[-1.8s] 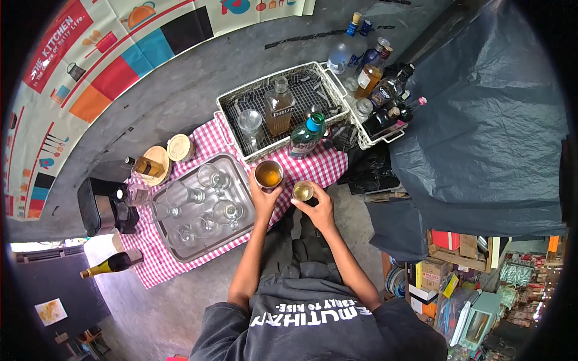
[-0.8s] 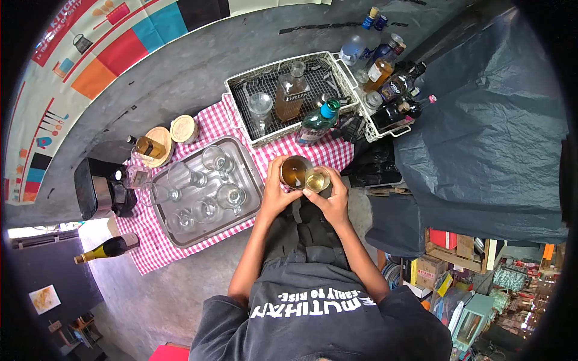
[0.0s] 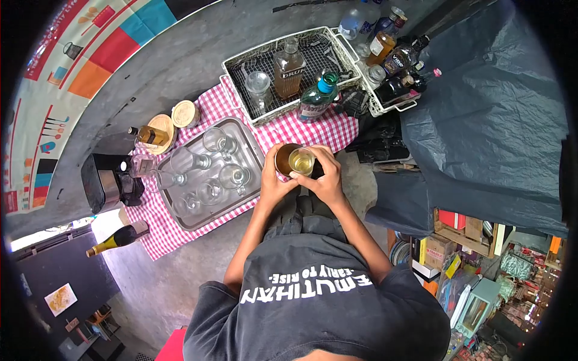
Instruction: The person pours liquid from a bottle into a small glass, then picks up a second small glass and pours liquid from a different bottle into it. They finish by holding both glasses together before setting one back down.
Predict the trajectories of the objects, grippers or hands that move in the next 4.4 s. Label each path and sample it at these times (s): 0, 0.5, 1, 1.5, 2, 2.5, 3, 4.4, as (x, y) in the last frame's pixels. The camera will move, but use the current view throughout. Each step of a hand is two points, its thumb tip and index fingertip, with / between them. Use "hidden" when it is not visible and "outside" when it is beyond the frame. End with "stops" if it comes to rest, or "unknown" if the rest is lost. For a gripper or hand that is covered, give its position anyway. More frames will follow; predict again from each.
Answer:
left hand: (301, 176)/(281, 144) (304, 177)/(284, 148) (306, 180)/(288, 151) stops
right hand: (293, 174)/(305, 149) (297, 176)/(308, 152) (301, 178)/(311, 156) (303, 180)/(310, 157) (299, 178)/(307, 156) (298, 174)/(307, 154) (295, 170)/(304, 149) (291, 167)/(301, 146)

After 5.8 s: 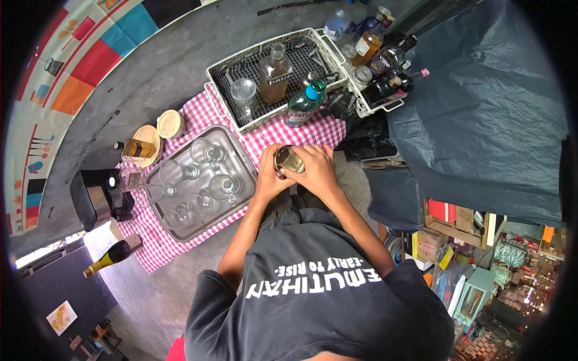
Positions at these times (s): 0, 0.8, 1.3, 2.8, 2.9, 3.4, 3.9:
metal cup: (279, 162) (274, 157) (271, 160) (263, 169) (263, 169) (260, 170) (259, 173)
small clear shot glass: (290, 160) (285, 154) (281, 156) (272, 164) (272, 164) (270, 165) (269, 168)
left hand: (298, 176)/(281, 146) (290, 172)/(275, 141) (288, 172)/(271, 142) (281, 180)/(263, 152) (281, 180)/(263, 152) (277, 181)/(259, 154) (277, 183)/(258, 156)
right hand: (285, 171)/(293, 150) (279, 166)/(287, 145) (276, 168)/(283, 148) (268, 178)/(275, 156) unknown

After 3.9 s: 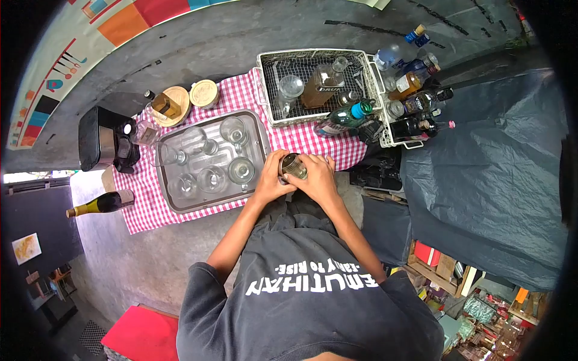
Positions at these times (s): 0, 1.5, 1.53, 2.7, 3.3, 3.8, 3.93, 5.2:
metal cup: (283, 168) (291, 166) (291, 165) (293, 160) (294, 152) (293, 139) (295, 138) (300, 131)
small clear shot glass: (294, 166) (302, 165) (302, 165) (306, 159) (317, 152) (320, 155) stops
left hand: (296, 183)/(287, 152) (302, 183)/(294, 150) (302, 183)/(294, 150) (303, 178)/(296, 144) (302, 169)/(288, 138) (298, 154)/(285, 125) (298, 153)/(287, 124) (300, 169)/(296, 141)
right hand: (287, 177)/(299, 162) (294, 174)/(305, 160) (294, 174)/(305, 160) (298, 169)/(313, 160) (308, 157)/(319, 152) (312, 161)/(323, 154) stops

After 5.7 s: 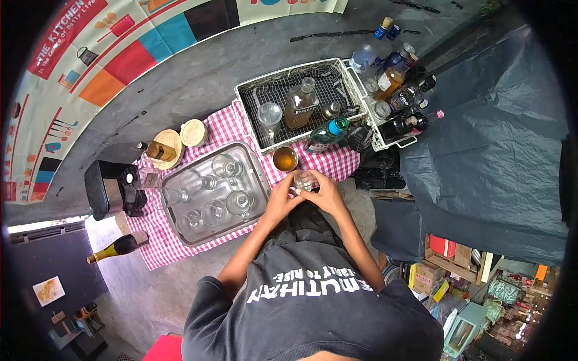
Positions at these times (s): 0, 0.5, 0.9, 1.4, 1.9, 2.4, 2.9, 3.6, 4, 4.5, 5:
small clear shot glass: (303, 181) (303, 175) (297, 164) (292, 157) (297, 151) (299, 152) (296, 156) (294, 157) (290, 157) (295, 151) (309, 152)
green bottle with blue label: (325, 135) (325, 135) (325, 135) (325, 135) (328, 134) (323, 137) (323, 141) (323, 142) (324, 141) (338, 158) (351, 170)
left hand: (303, 196)/(298, 171) (302, 187)/(299, 163) (301, 176)/(293, 153) (298, 169)/(290, 148) (307, 159)/(294, 141) (312, 157)/(293, 144) (308, 160)/(290, 148) (308, 161)/(289, 149) (302, 162)/(282, 149) (308, 155)/(289, 142) (323, 155)/(307, 142)
right hand: (298, 191)/(304, 175) (299, 189)/(307, 161) (329, 167)/(334, 155) (341, 147)/(351, 129) (326, 149)/(339, 110) (321, 152)/(328, 116) (319, 156)/(325, 126) (322, 157)/(316, 131) (321, 153)/(320, 138) (339, 173)/(334, 154) (354, 184)/(349, 165)

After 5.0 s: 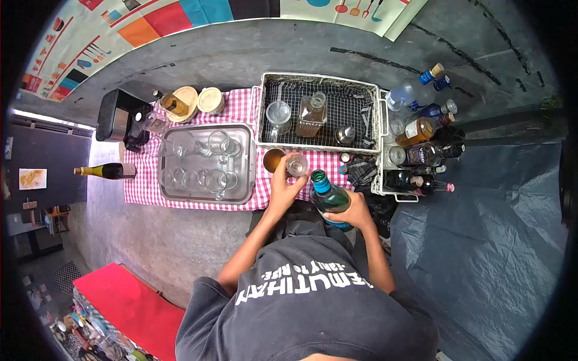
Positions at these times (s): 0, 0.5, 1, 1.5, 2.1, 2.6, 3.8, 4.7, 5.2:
small clear shot glass: (296, 165) (300, 176) (299, 184) (303, 184) (305, 183) (302, 182) (310, 183) stops
green bottle with blue label: (331, 200) (333, 208) (329, 217) (334, 221) (336, 219) (336, 218) (343, 220) stops
left hand: (308, 174)/(298, 155) (307, 186)/(301, 165) (304, 193)/(299, 173) (305, 194)/(303, 173) (308, 191)/(304, 172) (305, 192)/(302, 172) (313, 191)/(311, 173) stops
right hand: (326, 215)/(332, 195) (329, 224)/(335, 205) (326, 233)/(331, 213) (331, 233)/(334, 217) (333, 231)/(337, 216) (331, 230)/(336, 216) (339, 229)/(341, 217) stops

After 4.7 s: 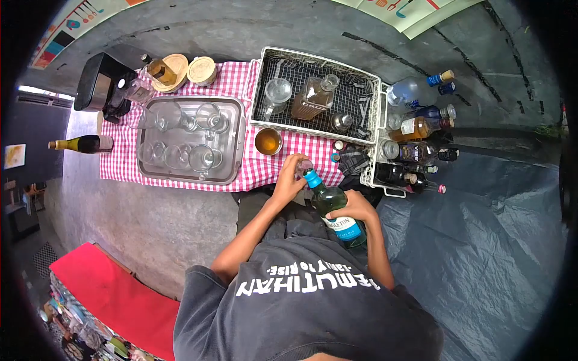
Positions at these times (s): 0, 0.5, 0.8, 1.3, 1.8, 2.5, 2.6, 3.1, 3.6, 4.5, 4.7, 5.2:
small clear shot glass: (303, 168) (302, 169) (302, 170) (303, 168) (304, 169) (301, 164) (295, 162) (261, 153) (258, 154) (266, 150) (265, 153) (267, 166)
green bottle with blue label: (335, 209) (334, 211) (334, 211) (335, 210) (335, 211) (336, 198) (338, 191) (330, 150) (319, 139) stops
left hand: (304, 177)/(306, 158) (304, 178)/(305, 160) (304, 179)/(305, 160) (304, 178)/(305, 159) (306, 178)/(306, 159) (310, 175)/(304, 153) (307, 172)/(299, 152) (277, 160)/(261, 144) (274, 160)/(259, 146) (281, 159)/(269, 142) (280, 163)/(269, 143) (275, 180)/(273, 157)
right hand: (330, 218)/(331, 206) (328, 220)/(330, 207) (328, 220)/(330, 208) (329, 220)/(331, 207) (330, 219)/(331, 207) (332, 211)/(333, 195) (335, 206)/(335, 187) (324, 164)/(327, 142) (316, 158)/(316, 129) (325, 166)/(350, 136) (319, 181)/(349, 160) (265, 187)/(287, 160)

